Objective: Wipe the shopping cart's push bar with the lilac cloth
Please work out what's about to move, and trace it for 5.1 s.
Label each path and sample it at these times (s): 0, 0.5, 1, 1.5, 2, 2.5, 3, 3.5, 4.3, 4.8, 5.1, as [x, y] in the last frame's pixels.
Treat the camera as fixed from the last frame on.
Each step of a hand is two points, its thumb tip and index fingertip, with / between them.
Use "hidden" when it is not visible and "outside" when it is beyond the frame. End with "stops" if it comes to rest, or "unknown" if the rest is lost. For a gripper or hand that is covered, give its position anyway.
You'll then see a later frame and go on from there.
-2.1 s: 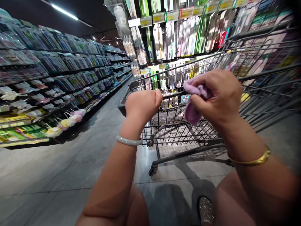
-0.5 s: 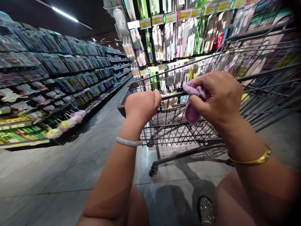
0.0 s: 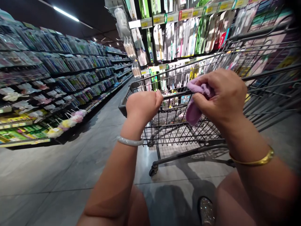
lilac cloth: [196, 100] [197, 102] [193, 104] [192, 104] [195, 103] [192, 102] [194, 103] [193, 105] [193, 106] [191, 105] [190, 104]
right hand: [197, 91]/[195, 88] [198, 90]/[197, 87] [192, 95]/[190, 91] [191, 95]/[189, 90] [195, 93]/[193, 89] [191, 95]/[191, 92] [195, 93]/[194, 90] [192, 94]/[193, 92] [192, 93]/[193, 92] [191, 96]/[190, 92] [191, 96]/[188, 92]

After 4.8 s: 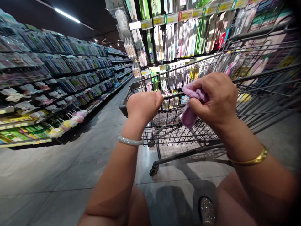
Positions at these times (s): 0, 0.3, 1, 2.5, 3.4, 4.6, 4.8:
lilac cloth: [191, 105] [190, 103] [191, 104] [194, 103] [187, 103] [193, 103] [185, 107]
right hand: [191, 96]/[190, 92] [191, 96]/[188, 92] [191, 96]/[190, 92] [196, 91]/[195, 88] [189, 90]/[189, 88] [195, 86]/[196, 86] [185, 92]/[186, 91]

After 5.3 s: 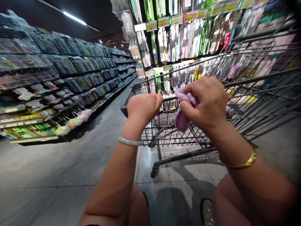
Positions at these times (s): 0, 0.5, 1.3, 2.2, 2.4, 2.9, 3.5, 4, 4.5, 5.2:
lilac cloth: [184, 109] [191, 106] [170, 120] [194, 102] [194, 101] [188, 104] [187, 109] [200, 103] [196, 106] [196, 108]
right hand: [183, 98]/[184, 95] [194, 92]/[195, 91] [168, 114]/[170, 107] [198, 92]/[197, 87] [200, 90]/[199, 83] [191, 91]/[187, 80] [193, 90]/[186, 81] [203, 79]/[202, 78] [197, 86]/[197, 87] [198, 84]/[194, 87]

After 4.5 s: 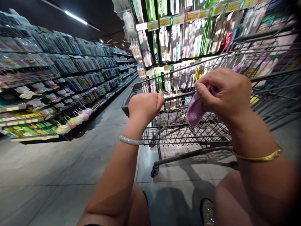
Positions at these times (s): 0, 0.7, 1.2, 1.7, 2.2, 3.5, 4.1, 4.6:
lilac cloth: [198, 105] [198, 107] [190, 109] [187, 111] [183, 111] [196, 106] [197, 106] [191, 110]
left hand: [161, 93]/[154, 107] [161, 93]/[155, 106] [161, 93]/[155, 107] [161, 92]/[155, 106] [161, 93]/[154, 106] [156, 93]/[149, 108] [154, 95]/[146, 110] [153, 95]/[146, 110]
right hand: [199, 85]/[199, 86] [200, 83]/[196, 87] [189, 92]/[188, 92] [186, 94]/[186, 94] [181, 95]/[181, 95] [199, 80]/[199, 86] [200, 79]/[200, 87] [192, 86]/[194, 90]

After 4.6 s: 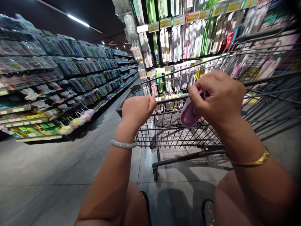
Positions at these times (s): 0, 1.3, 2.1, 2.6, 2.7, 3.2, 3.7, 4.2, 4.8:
left hand: [154, 97]/[146, 111] [154, 97]/[147, 111] [165, 98]/[159, 110] stops
right hand: [192, 87]/[194, 92] [194, 86]/[196, 93] [192, 87]/[194, 94] [190, 90]/[192, 94] [192, 88]/[194, 94] [185, 98]/[191, 97] [188, 97]/[189, 94] [187, 95]/[188, 92] [185, 102]/[182, 92]

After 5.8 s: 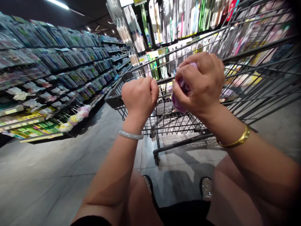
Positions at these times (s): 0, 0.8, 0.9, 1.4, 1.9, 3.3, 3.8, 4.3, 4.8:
lilac cloth: [181, 91] [171, 94] [169, 96] [182, 87] [184, 80] [183, 87] [187, 85] [219, 65] [203, 72]
left hand: [154, 81]/[151, 92] [157, 80]/[154, 90] [156, 80]/[154, 90] [155, 80]/[153, 91] [154, 80]/[152, 92] [157, 76]/[155, 93] [165, 75]/[159, 91] [164, 73]/[157, 93] [180, 64]/[169, 87]
right hand: [177, 83]/[174, 76] [169, 79]/[165, 75] [168, 78]/[164, 74] [179, 65]/[177, 59] [185, 55]/[184, 53] [182, 63]/[182, 61] [185, 67]/[185, 61] [235, 39]/[232, 19] [196, 83]/[193, 75]

